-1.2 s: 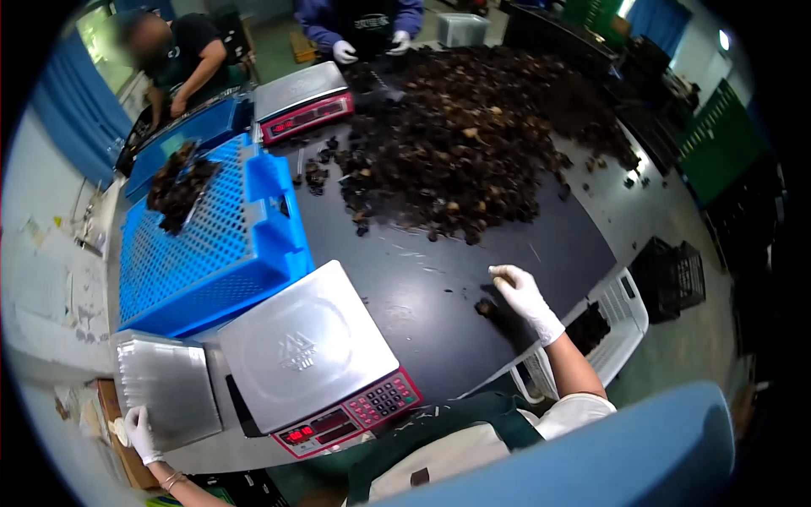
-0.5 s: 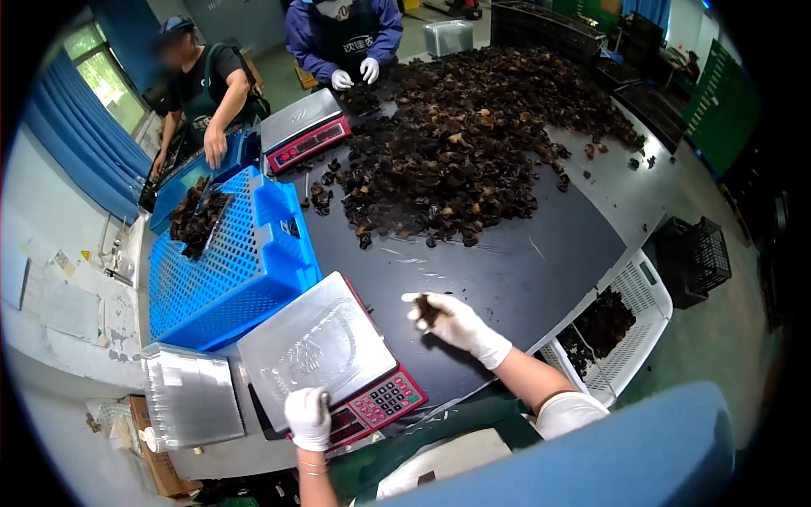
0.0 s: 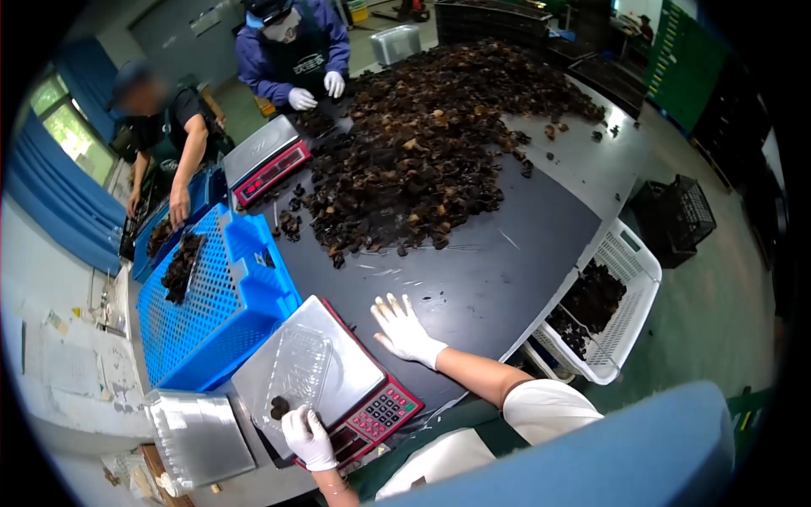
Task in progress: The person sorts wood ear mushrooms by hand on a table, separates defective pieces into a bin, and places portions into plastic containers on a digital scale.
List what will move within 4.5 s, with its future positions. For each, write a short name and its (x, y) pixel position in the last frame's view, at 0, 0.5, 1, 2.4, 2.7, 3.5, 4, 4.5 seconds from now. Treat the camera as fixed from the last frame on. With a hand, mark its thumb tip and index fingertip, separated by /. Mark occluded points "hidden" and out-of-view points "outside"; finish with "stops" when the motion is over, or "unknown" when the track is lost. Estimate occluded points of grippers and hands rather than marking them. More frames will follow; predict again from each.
handful of wood ear mushrooms: hidden hidden hidden (449, 210) (467, 236) (454, 280) (470, 281) (470, 281)
left hand: (311, 415)/(306, 411) (313, 410)/(299, 400) (405, 368)/(393, 347) (436, 257)/(422, 241) (430, 249)/(404, 229) (445, 340)/(421, 329) (448, 347)/(419, 335) (425, 322)/(414, 309)
right hand: (376, 335)/(373, 306) (537, 278)/(549, 255) (616, 272)/(621, 275) (494, 216)/(493, 196) (498, 216)/(498, 188) (457, 263)/(449, 255) (475, 214)/(469, 209) (609, 204)/(596, 193)

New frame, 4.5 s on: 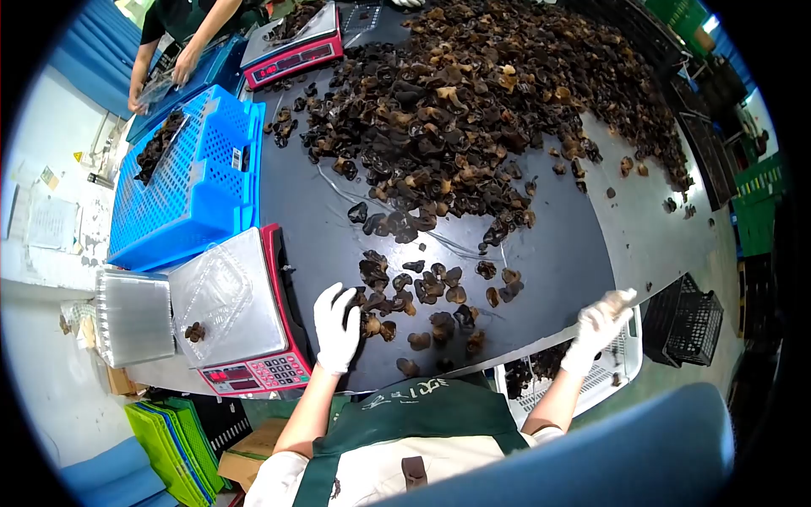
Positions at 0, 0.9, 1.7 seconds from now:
left hand: (357, 310)/(352, 291) (395, 381)/(382, 341) (396, 330)/(401, 310)
right hand: (635, 308)/(630, 289) (452, 372)/(451, 332) (419, 350)/(412, 326)

